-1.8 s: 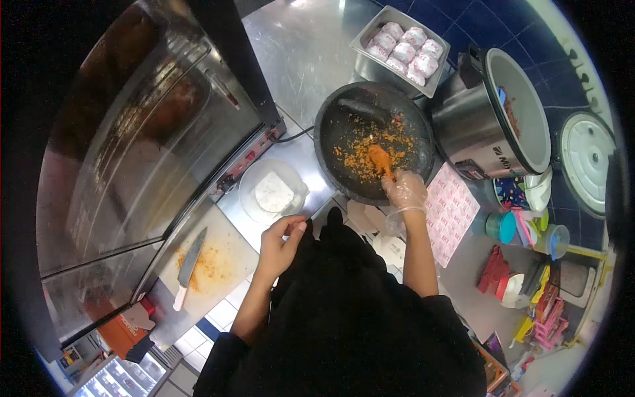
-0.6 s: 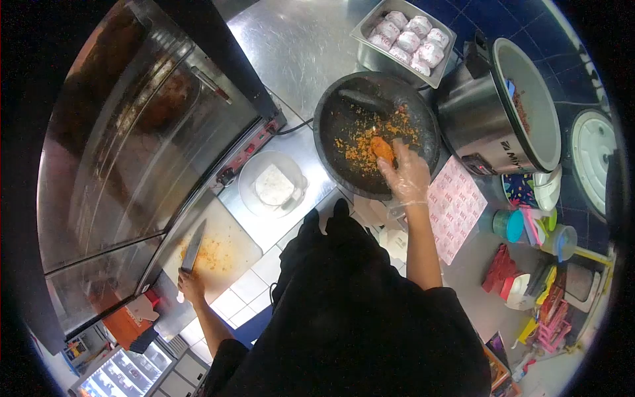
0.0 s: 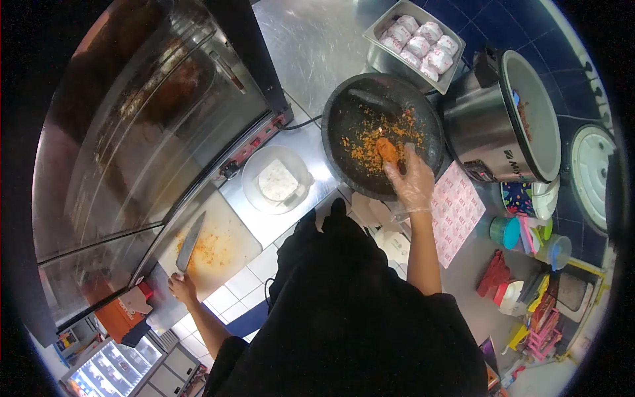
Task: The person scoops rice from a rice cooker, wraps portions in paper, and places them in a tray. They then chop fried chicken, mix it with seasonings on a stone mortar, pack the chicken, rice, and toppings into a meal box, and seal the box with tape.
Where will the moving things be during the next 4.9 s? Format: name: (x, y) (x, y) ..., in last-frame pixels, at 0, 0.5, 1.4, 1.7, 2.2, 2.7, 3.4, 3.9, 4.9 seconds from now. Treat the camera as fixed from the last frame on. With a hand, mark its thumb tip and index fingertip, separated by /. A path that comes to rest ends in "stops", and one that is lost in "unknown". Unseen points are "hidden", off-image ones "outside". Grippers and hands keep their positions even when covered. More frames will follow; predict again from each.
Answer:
white-handled kitchen knife: (188, 253) (178, 271) (164, 272) (190, 239) (427, 140) (449, 120) (427, 165) (367, 76) (390, 119)
left hand: (183, 277)/(171, 274) (174, 312)/(155, 291) (130, 276)/(130, 275) (116, 288)/(140, 293) (315, 107)/(319, 125) (340, 101)/(340, 120) (426, 244)/(413, 239) (317, 144)/(316, 152) (405, 211)/(392, 204)
right hand: (390, 165)/(410, 147) (387, 166)/(406, 147) (390, 167)/(405, 151) (390, 166)/(402, 154) (393, 167)/(403, 154) (393, 167)/(403, 153) (393, 169)/(404, 152) (384, 159)/(401, 141) (392, 159)/(398, 141)

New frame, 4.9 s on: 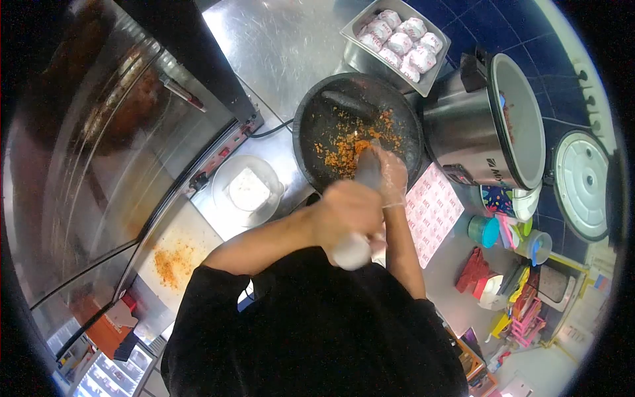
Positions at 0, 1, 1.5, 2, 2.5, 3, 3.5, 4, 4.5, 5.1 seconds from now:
white-handled kitchen knife: (367, 179) (365, 201) (280, 172) (241, 188) (243, 181) (280, 165) (287, 166) (308, 155) (314, 152) (314, 152)
left hand: (380, 241)/(366, 234) (378, 276)/(364, 265) (231, 221)/(243, 215) (185, 222)/(200, 220) (184, 201)/(201, 199) (226, 186)/(250, 177) (243, 183)/(258, 178) (271, 172)/(283, 172) (324, 243)/(326, 234) (283, 252)/(282, 248)
right hand: (368, 166)/(375, 147) (371, 158)/(387, 137) (362, 162)/(389, 139) (357, 154)/(372, 143) (368, 158)/(384, 147) (380, 156)/(380, 160) (373, 155)/(376, 151) (400, 209)/(407, 201) (357, 331)/(358, 333) (401, 265)/(406, 258)

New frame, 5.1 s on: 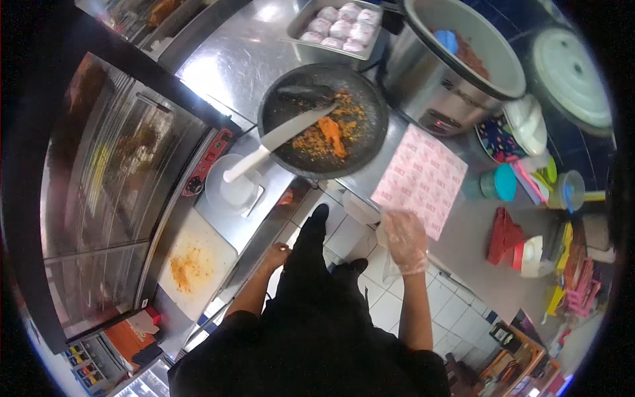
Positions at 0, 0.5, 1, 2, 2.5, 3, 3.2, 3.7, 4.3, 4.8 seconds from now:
fried chicken drumstick: (331, 134) (326, 128) (326, 125) (432, 151) (511, 219) (544, 260) (541, 257) (519, 256) hidden hidden
left hand: (288, 250)/(288, 248) (280, 257)/(282, 263) (275, 257)/(281, 262) (288, 234)/(287, 239) (358, 244)/(354, 240) (348, 268)/(346, 264) (337, 270)/(336, 264) (346, 273)/(343, 270) (410, 242)/(405, 227) (308, 251)/(310, 250)
right hand: (386, 225)/(389, 215) (318, 135)/(326, 119) (333, 124)/(347, 107) (455, 136)/(442, 129) (537, 246)/(540, 242) (552, 266)/(555, 265) (536, 265)/(538, 263) (520, 261)/(519, 259) (469, 251)/(449, 225) (345, 259)/(316, 261)

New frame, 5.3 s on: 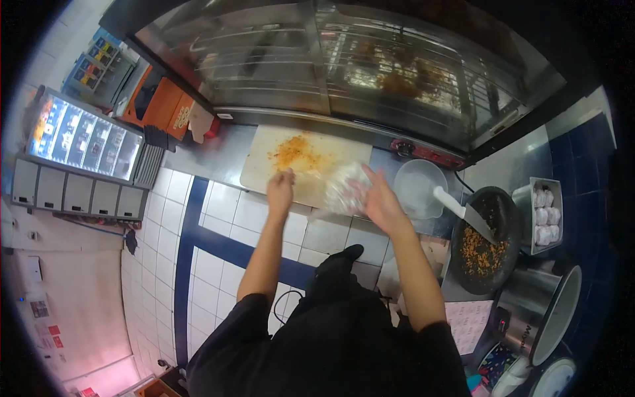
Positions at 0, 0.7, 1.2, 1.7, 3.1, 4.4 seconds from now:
white-handled kitchen knife: (466, 214) (471, 218) (304, 144) (313, 164) hidden hidden
left hand: (290, 170)/(294, 178) (459, 212)/(463, 205) (281, 169)/(279, 158) (301, 183)/(298, 163) outside outside
right hand: (381, 171)/(362, 168) (415, 290)/(423, 276) (439, 386)/(440, 382) outside (252, 382)/(251, 380) outside

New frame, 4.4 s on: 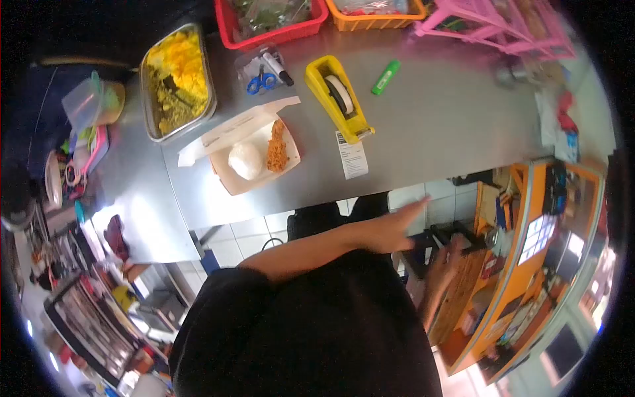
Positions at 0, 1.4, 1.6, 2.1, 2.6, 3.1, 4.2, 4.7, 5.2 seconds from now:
black serving spoon: hidden hidden hidden hidden (166, 91) (166, 91) (138, 59) (143, 65) (151, 119)
orange sauce sachet: hidden hidden hidden (336, 127) (195, 150) hidden hidden hidden hidden
small clear packet of green sambal: hidden hidden hidden hidden (279, 8) (244, 140) hidden hidden hidden
left hand: (419, 230)/(427, 201) (474, 138)/(457, 110) (474, 132)/(456, 106) (342, 139)/(342, 125) (186, 185)/(180, 177) (230, 147)/(222, 133) (143, 129)/(150, 127) stops

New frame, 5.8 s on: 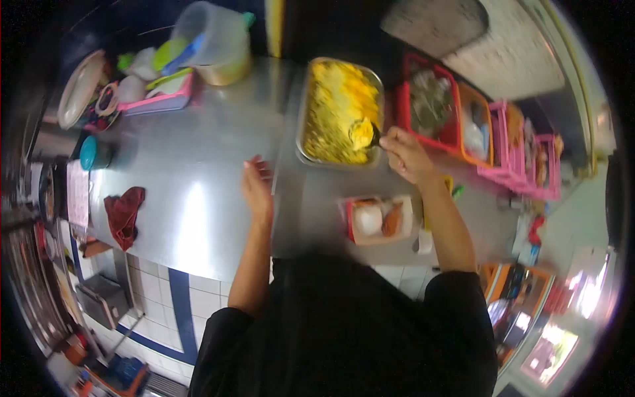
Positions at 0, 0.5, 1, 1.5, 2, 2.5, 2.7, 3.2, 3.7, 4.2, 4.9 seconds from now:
black serving spoon: (371, 136) (430, 246) (366, 226) (363, 124) (343, 126) (334, 140) (368, 140) (369, 231) (362, 142) (331, 117) (331, 117)
left hand: (251, 163)/(267, 158) (377, 247)/(367, 223) (331, 227)/(329, 214) (280, 161)/(274, 155) (304, 144)/(293, 134) (288, 140)/(295, 130) (274, 142)/(290, 137) (286, 148)/(297, 142) (276, 150)/(279, 144) (355, 230)/(363, 208) (352, 222)/(347, 213)
right hand: (382, 142)/(389, 148) (443, 253)/(446, 259) (379, 247)/(383, 248) (372, 147)/(376, 147) (337, 135)/(341, 132) (336, 142)/(342, 146) (373, 153)/(380, 158) (375, 247)/(379, 247) (438, 186)/(438, 174) (410, 231)/(409, 212) (409, 232)/(409, 217)

